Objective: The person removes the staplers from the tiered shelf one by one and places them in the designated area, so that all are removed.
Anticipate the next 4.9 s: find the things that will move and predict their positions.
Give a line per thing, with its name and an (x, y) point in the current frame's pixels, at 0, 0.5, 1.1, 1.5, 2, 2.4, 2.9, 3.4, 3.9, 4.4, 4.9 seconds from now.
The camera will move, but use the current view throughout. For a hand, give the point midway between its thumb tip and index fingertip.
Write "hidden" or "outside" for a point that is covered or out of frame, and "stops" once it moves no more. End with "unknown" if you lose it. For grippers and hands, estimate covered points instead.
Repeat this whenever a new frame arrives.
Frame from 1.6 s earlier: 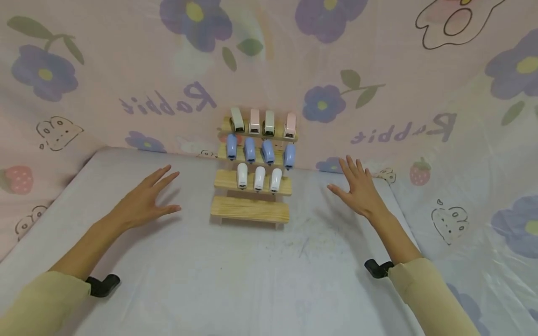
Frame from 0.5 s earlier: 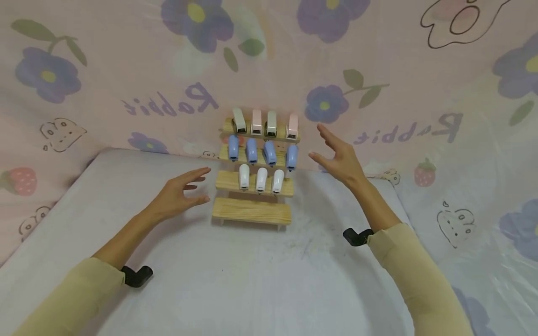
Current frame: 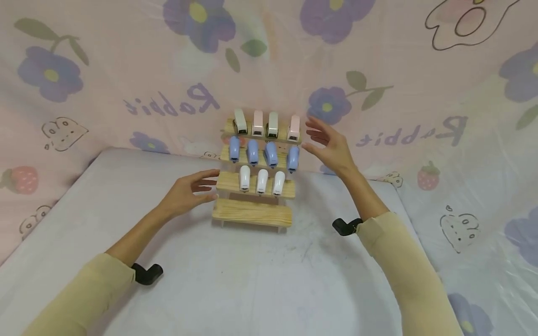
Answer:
pink mini stapler: (294, 129) (294, 129) (294, 128) (297, 130) (307, 134) (314, 142) (314, 155) (311, 160) (308, 171) (307, 176) (305, 179)
right hand: (309, 131) (301, 126) (297, 127) (299, 128) (310, 132) (317, 141) (316, 154) (313, 159) (311, 169) (310, 174) (308, 177)

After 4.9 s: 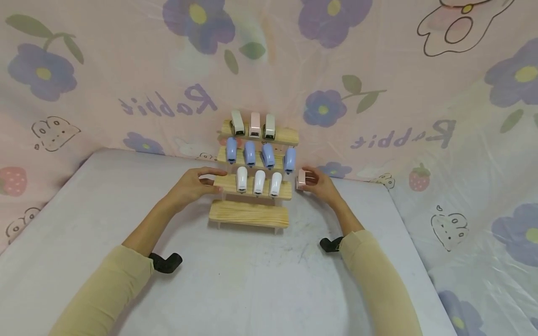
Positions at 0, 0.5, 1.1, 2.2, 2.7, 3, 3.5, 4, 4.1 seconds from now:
right hand: (304, 178) (303, 180) (305, 173) (315, 145) (304, 132) (294, 127) (283, 124) (277, 123) (275, 123)

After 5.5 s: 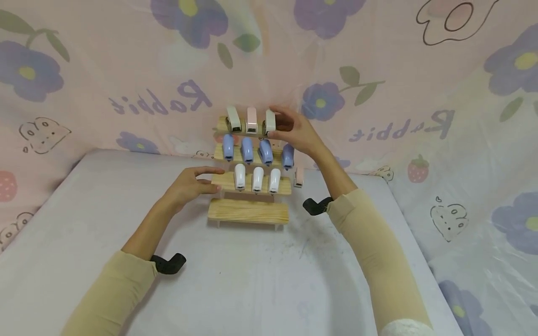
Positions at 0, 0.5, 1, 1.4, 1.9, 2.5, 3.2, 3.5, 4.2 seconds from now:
pale green mini stapler: (270, 122) (278, 125) (287, 128) (293, 130) (304, 131) (311, 141) (315, 158) (314, 164) (311, 176)
right hand: (271, 120) (280, 122) (289, 126) (296, 128) (306, 129) (315, 140) (318, 157) (317, 164) (314, 175)

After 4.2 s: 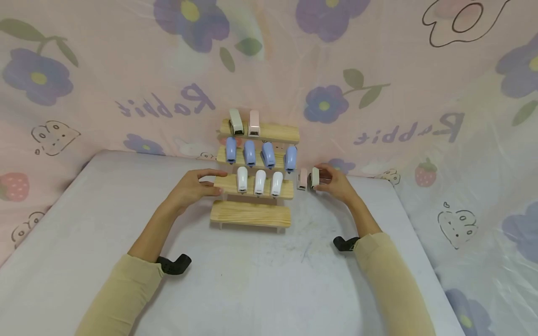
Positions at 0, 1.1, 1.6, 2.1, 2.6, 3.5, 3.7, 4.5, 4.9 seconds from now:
right hand: (318, 177) (314, 177) (316, 164) (316, 145) (300, 131) (265, 121) (262, 121) (254, 120) (257, 120)

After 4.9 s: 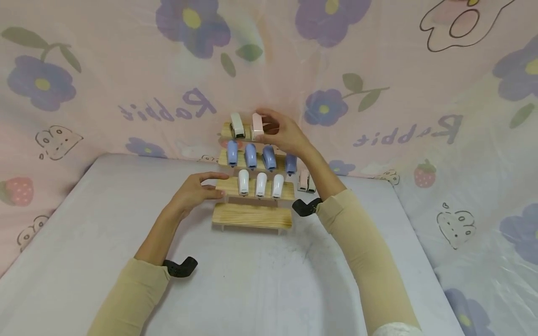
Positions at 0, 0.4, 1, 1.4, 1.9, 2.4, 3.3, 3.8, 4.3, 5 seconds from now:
pink mini stapler: (257, 126) (267, 126) (289, 128) (303, 132) (314, 140) (320, 155) (324, 174) (322, 180) stops
right hand: (258, 123) (269, 123) (291, 126) (304, 129) (316, 138) (323, 153) (328, 175) (326, 180) stops

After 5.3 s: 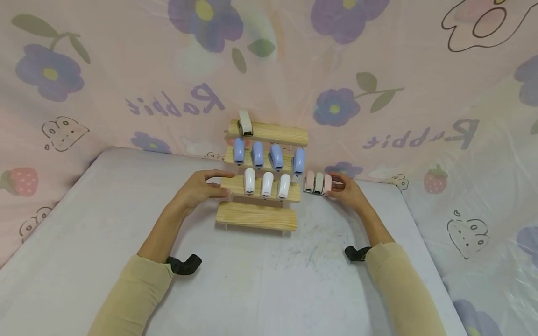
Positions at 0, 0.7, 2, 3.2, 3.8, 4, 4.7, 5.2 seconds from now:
right hand: (330, 183) (337, 170) (324, 142) (292, 126) (272, 120) (265, 118) (244, 119) (242, 120)

